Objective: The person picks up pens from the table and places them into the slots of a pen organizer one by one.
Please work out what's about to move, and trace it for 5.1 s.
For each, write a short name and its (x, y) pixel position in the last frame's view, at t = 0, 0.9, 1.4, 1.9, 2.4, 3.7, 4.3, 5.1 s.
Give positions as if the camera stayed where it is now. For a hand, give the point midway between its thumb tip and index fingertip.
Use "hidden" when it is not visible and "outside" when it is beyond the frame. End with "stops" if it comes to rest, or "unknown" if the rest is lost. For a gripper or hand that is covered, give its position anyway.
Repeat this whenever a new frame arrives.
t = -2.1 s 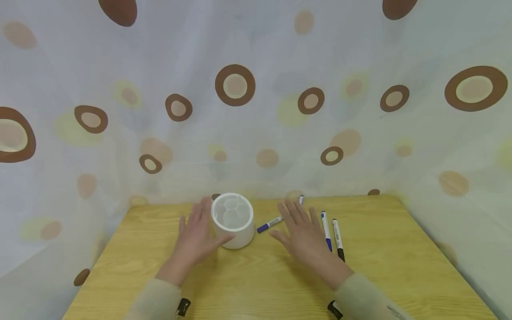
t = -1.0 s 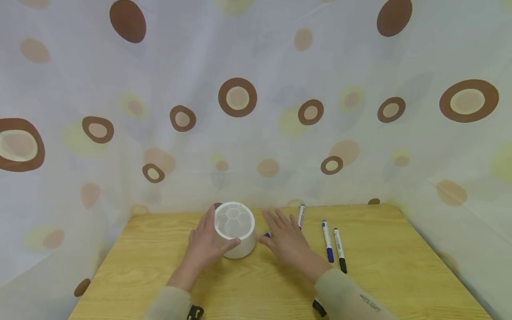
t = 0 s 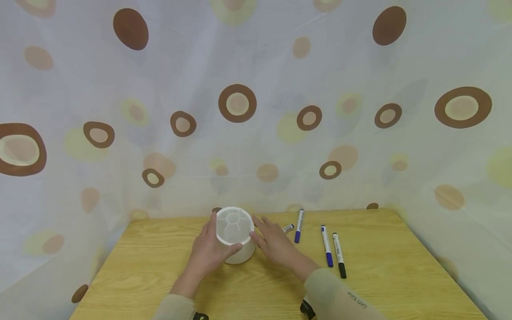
white round pen organizer: (236, 235) (239, 241) (240, 245) stops
white marker with blue cap: (286, 229) (286, 229) (286, 229) (286, 229) (286, 229) (286, 229) (264, 238) (267, 237)
left hand: (235, 226) (240, 228) (242, 231) stops
right hand: (258, 222) (261, 232) (262, 240) (265, 243) (276, 236) (290, 220) (290, 222) (291, 226)

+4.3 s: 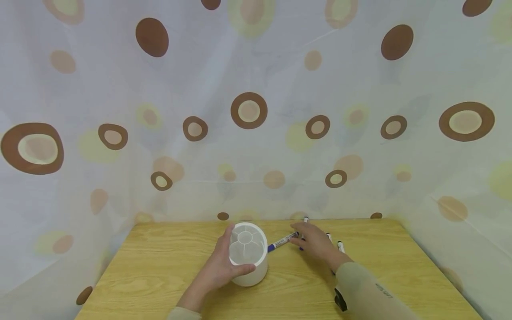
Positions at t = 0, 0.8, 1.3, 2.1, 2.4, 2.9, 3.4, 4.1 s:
white marker with blue cap: (282, 241) (283, 241) (285, 241) (286, 232) (288, 229) (286, 226) (278, 218) (269, 207)
right hand: (295, 229) (296, 233) (298, 238) (300, 226) (300, 219) (295, 211) (289, 203) (282, 195)

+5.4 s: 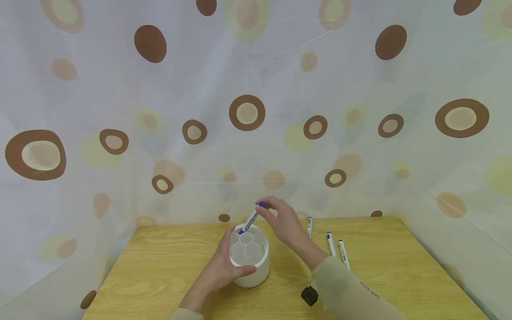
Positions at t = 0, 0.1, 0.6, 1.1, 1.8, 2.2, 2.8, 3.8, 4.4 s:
white marker with blue cap: (252, 218) (248, 221) (237, 227) stops
white marker with blue cap: (310, 228) (310, 228) (310, 228) (310, 228) (310, 228) (311, 230) (308, 230) (308, 240) (304, 243)
right hand: (262, 204) (261, 205) (272, 206) (292, 206) (310, 214) (315, 218) (311, 221) (308, 229) (304, 232)

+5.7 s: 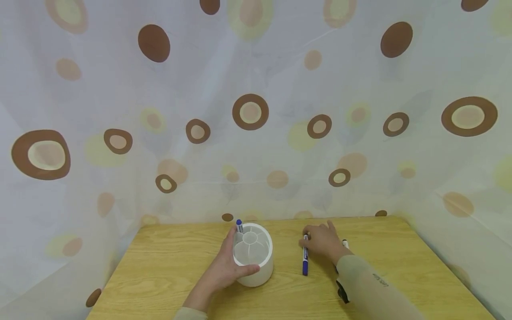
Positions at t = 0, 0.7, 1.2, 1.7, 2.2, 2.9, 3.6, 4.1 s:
white marker with blue cap: (306, 254) (300, 248) (296, 235) (291, 225) (286, 218) (278, 208) (270, 210) (267, 214)
right hand: (305, 236) (303, 224) (301, 213) (298, 204) (295, 198) (289, 189) (282, 191) (277, 197)

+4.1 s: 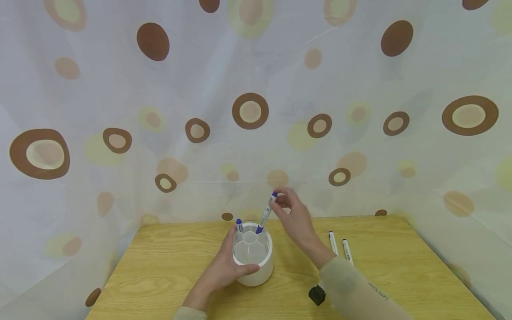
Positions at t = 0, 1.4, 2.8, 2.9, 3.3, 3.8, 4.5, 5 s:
white marker with blue cap: (266, 213) (255, 224) stops
white marker with black cap: (348, 252) (348, 252) (348, 252) (348, 252) (348, 252) (348, 252) (348, 252) (347, 263)
right hand: (277, 196) (283, 204) (330, 218) (333, 219) (341, 222) (347, 227) (348, 234) (348, 236)

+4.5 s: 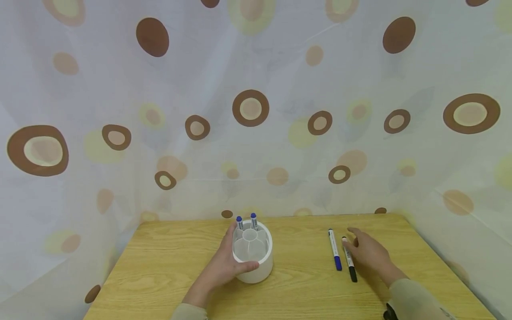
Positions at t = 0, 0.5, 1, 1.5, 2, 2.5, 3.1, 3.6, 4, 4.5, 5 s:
white marker with black cap: (350, 260) (349, 261) (349, 261) (349, 263) (351, 259) (343, 246) (327, 233) (312, 227) (299, 225) (286, 224) (277, 222)
right hand: (348, 232) (347, 233) (348, 238) (349, 239) (351, 232) (344, 220) (332, 208) (324, 203) (315, 201) (304, 202) (293, 202)

